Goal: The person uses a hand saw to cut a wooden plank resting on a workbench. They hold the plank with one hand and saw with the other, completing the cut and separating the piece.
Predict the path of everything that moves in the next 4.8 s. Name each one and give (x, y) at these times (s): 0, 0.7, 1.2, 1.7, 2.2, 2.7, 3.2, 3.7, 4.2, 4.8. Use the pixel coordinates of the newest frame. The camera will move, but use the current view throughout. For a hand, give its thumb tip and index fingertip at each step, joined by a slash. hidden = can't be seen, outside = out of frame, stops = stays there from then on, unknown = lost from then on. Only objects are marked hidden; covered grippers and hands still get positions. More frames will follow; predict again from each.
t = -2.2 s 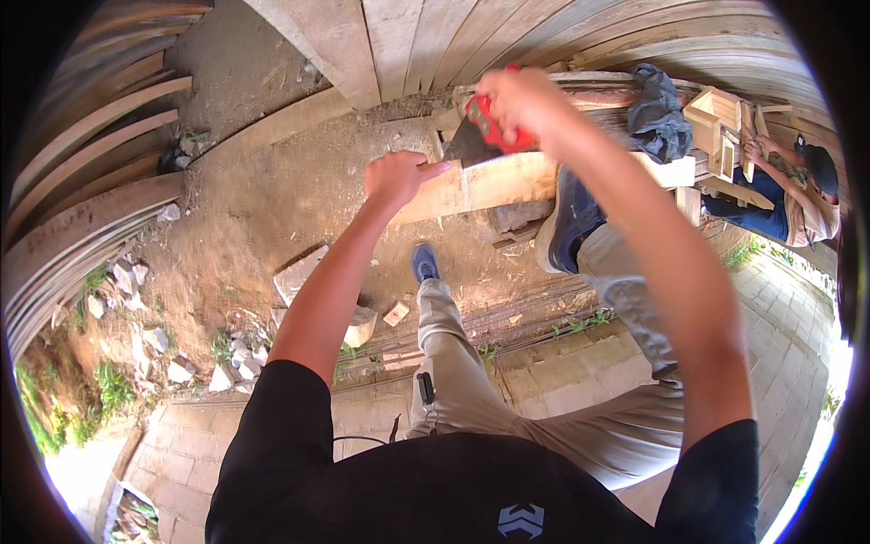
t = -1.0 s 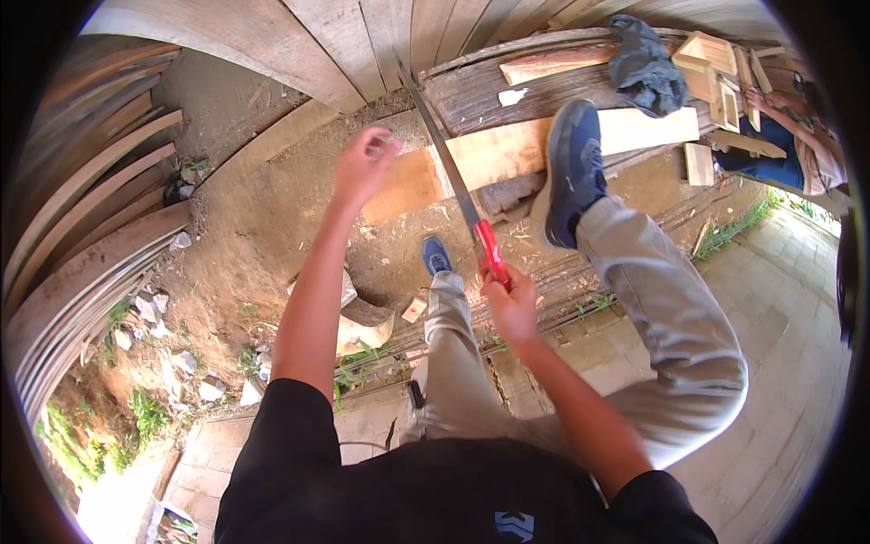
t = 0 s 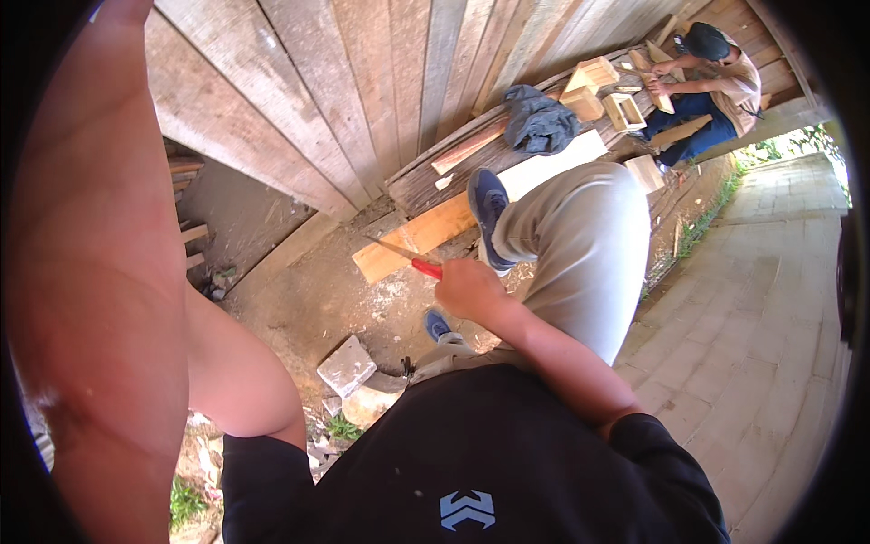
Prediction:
hand saw with red handle: (412, 258) (422, 258) (426, 255) (429, 235) (430, 235) (421, 235) (419, 236) (418, 236) (424, 236) (427, 213)
right hand: (446, 282)/(452, 282) (446, 288)/(452, 285) (452, 286)/(462, 287) (446, 272)/(453, 275) (444, 265)/(455, 269) (429, 267)/(440, 271) (420, 271)/(432, 274) (423, 267)/(433, 270) (428, 269)/(440, 272) (453, 256)/(453, 266)

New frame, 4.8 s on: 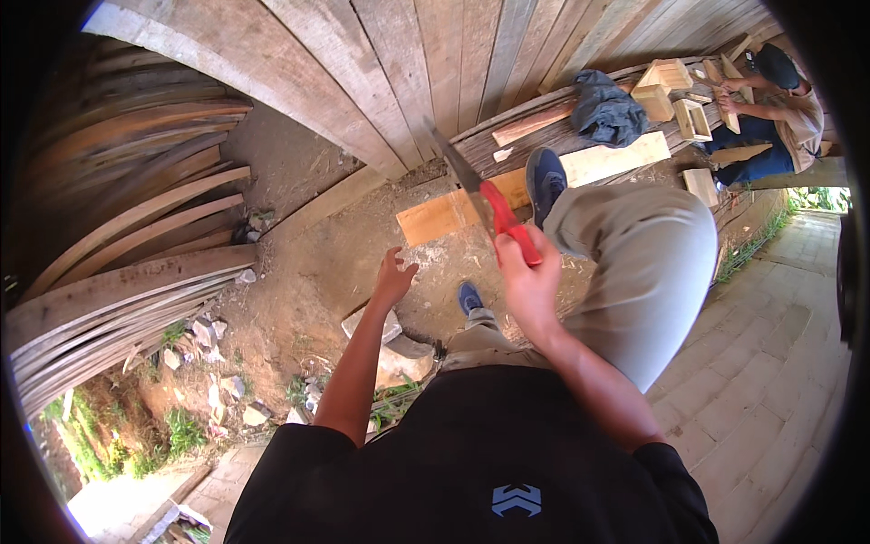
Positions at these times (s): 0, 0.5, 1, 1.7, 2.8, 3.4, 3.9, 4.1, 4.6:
hand saw with red handle: (483, 188) (517, 238) (510, 258) (515, 282) (467, 258) (467, 272) (464, 268) (470, 281) (475, 273)
long light wooden plank: (521, 186) (515, 183) (525, 188) (521, 181) (484, 190) (484, 191) (492, 188) (490, 192) (484, 196)
left hand: (414, 266)/(395, 248) (397, 224)/(390, 232) (403, 233)/(409, 234) (385, 230)/(390, 228) (393, 218)/(389, 220) (408, 219)/(393, 222) stops
right hand: (504, 239)/(502, 249) (538, 291)/(533, 306) (535, 317)/(534, 321) (530, 329)/(533, 331) (493, 310)/(487, 309) (494, 323)/(489, 330) (489, 323)/(484, 334) (485, 328)/(484, 339) (496, 327)/(494, 334)

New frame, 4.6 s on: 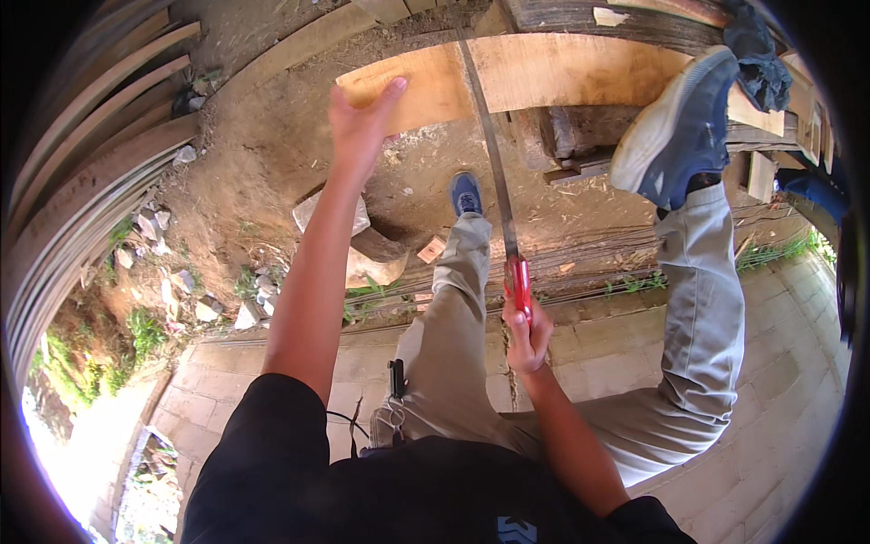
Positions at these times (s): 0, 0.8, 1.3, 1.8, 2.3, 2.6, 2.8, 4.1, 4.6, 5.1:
hand saw with red handle: (502, 197) (481, 192) (485, 183) (520, 186) (510, 172) (510, 194) (509, 183) (477, 203) (476, 191) (492, 179)
long light wooden plank: (564, 71) (574, 67) (571, 64) (572, 64) (568, 59) (571, 59) (571, 57) (606, 65) (590, 55) (561, 64)
left hand: (403, 78)/(373, 81) (398, 71)/(367, 73) (398, 69)/(370, 71) (406, 70)/(377, 71) (407, 65)/(381, 67) (406, 62)/(379, 65) (402, 61)/(374, 64) (363, 78)/(347, 72) (362, 75)/(353, 69) (391, 74)/(369, 73)
right hand: (518, 310)/(508, 310) (496, 285)/(491, 282) (501, 274)/(493, 270) (552, 323)/(539, 315) (543, 317)/(528, 306) (531, 328)/(518, 320) (533, 310)/(520, 311) (503, 330)/(493, 321) (492, 292)/(492, 298) (498, 281)/(497, 299)

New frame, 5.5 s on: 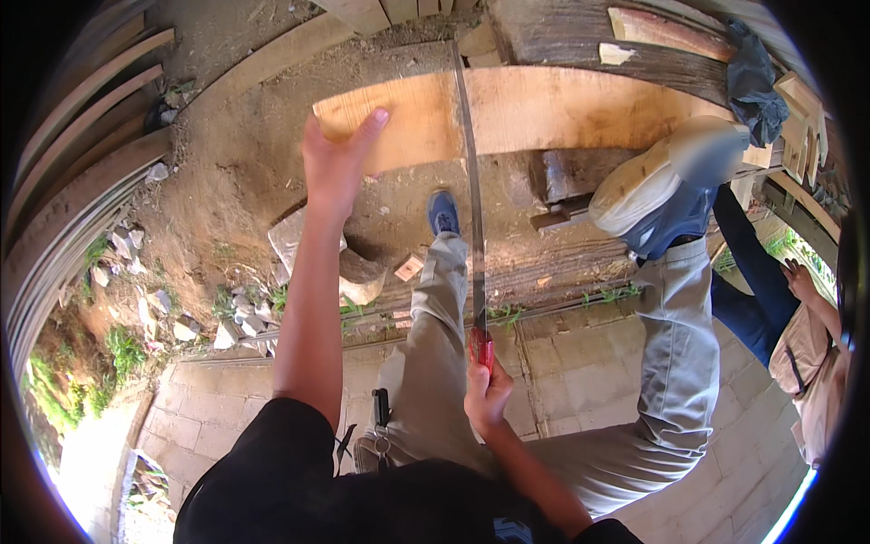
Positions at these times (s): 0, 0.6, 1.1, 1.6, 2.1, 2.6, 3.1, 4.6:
hand saw with red handle: (477, 238) (472, 261) (460, 267) (476, 206) (467, 237) (463, 279) (491, 285) (395, 133)
long light wooden plank: (551, 107) (549, 91) (564, 88) (562, 95) (561, 89) (551, 89) (561, 97) (502, 108)
left hand: (382, 111)/(356, 107) (375, 92)/(348, 93) (375, 85)/(349, 87) (373, 98)/(337, 95) (368, 85)/(332, 81) (367, 76)/(340, 70) (368, 84)/(326, 88) (379, 108)/(347, 111)
right hand: (479, 364)/(474, 371) (471, 345)/(467, 360) (474, 368)/(470, 373) (481, 316)/(475, 330) (468, 332)/(463, 351) (479, 381)/(473, 388) (493, 419)/(489, 433) (475, 134)/(486, 217)

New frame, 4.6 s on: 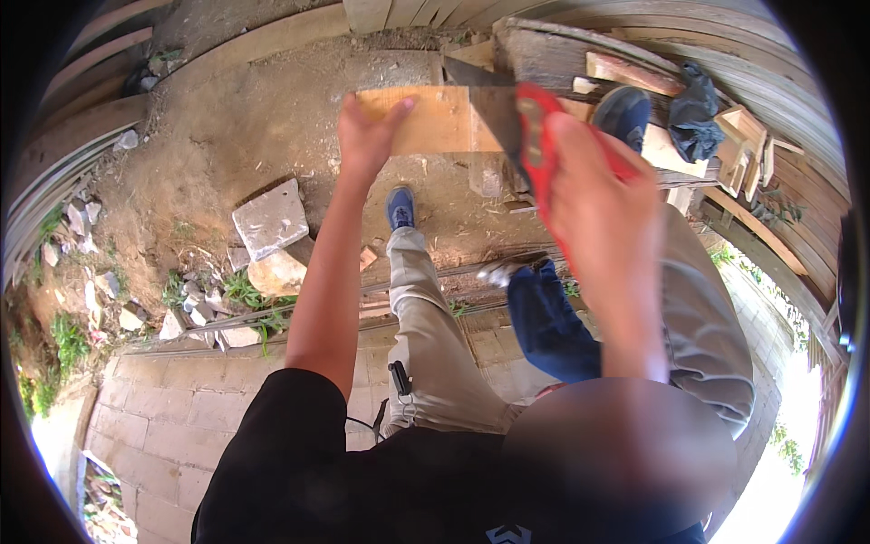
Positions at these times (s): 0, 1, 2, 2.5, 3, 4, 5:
hand saw with red handle: (517, 122) (538, 129) (538, 103) (489, 175) (500, 140) (532, 33) (562, 39)
long light wooden plank: (510, 121) (612, 129) (549, 143) (587, 138) (559, 118) (551, 121) (526, 123)
left hand: (416, 101)/(377, 98) (424, 100)/(385, 96) (411, 96)/(379, 97) (410, 100)/(368, 98) (401, 102)/(364, 102) (417, 97)/(389, 91) (429, 105)/(399, 106)
right hand: (567, 135)/(558, 178) (560, 190)/(555, 210) (554, 60)/(567, 99) (464, 255)/(480, 250) (475, 203)/(489, 216) outside outside

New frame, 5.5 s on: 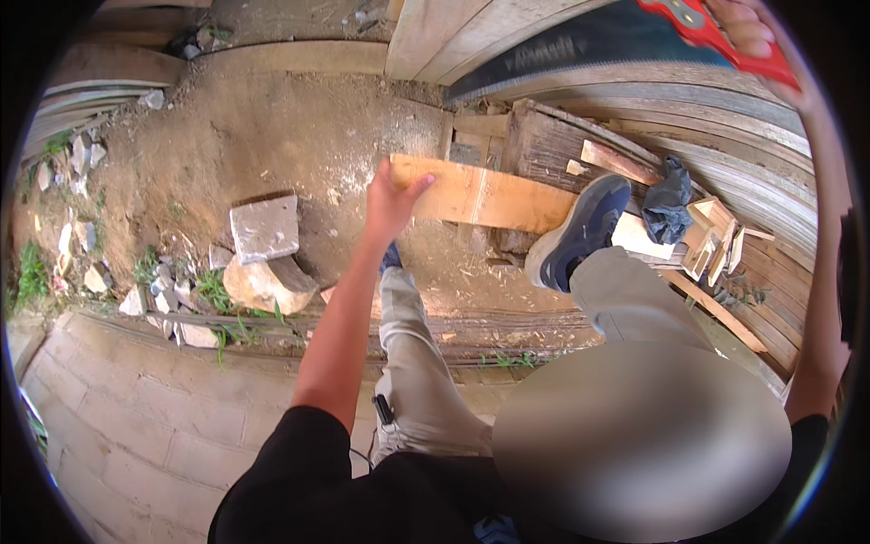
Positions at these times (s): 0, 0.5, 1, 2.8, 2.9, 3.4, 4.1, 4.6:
hand saw with red handle: (625, 34) (697, 183) (698, 307) (576, 305) (588, 310) (563, 311) (474, 286) (487, 253)
long light wooden plank: (537, 208) (544, 205) (596, 339) (588, 221) (599, 236) (588, 219) (567, 215) (576, 223)
left hand: (434, 175)/(410, 166) (406, 171)/(373, 156) (75, 111)/(69, 100) (411, 160)/(403, 159) (418, 165)/(409, 163) (411, 145)/(400, 141) (412, 146)/(368, 133) (419, 150)/(399, 142)
right hand: outside/(742, 13) (783, 196)/(791, 215) (750, 335)/(749, 334) (555, 395)/(544, 396) (555, 403)/(546, 398) (532, 403)/(528, 388) (454, 370)/(461, 346) (474, 373)/(471, 355)

